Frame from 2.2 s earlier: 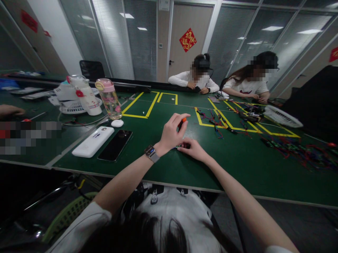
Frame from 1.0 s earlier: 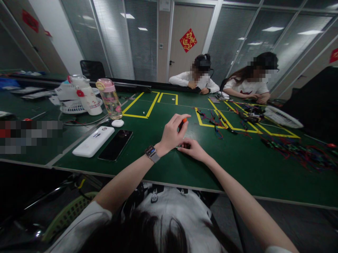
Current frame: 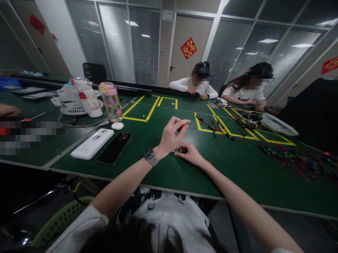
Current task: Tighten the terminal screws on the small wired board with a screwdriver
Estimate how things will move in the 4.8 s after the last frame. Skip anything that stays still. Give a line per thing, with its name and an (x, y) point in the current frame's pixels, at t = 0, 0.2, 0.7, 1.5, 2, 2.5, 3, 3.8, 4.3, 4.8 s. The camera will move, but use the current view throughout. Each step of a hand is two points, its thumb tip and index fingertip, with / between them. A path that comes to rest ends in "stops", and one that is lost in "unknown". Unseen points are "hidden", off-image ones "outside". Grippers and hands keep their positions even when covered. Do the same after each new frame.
left hand: (186, 126)/(190, 122) (182, 123)/(189, 118) (181, 123)/(187, 119) (178, 124)/(182, 115) (185, 128)/(184, 121) (183, 129)/(190, 119) (188, 134)/(188, 126) (183, 130)/(189, 121) (186, 130)/(188, 124) (185, 129)/(187, 123)

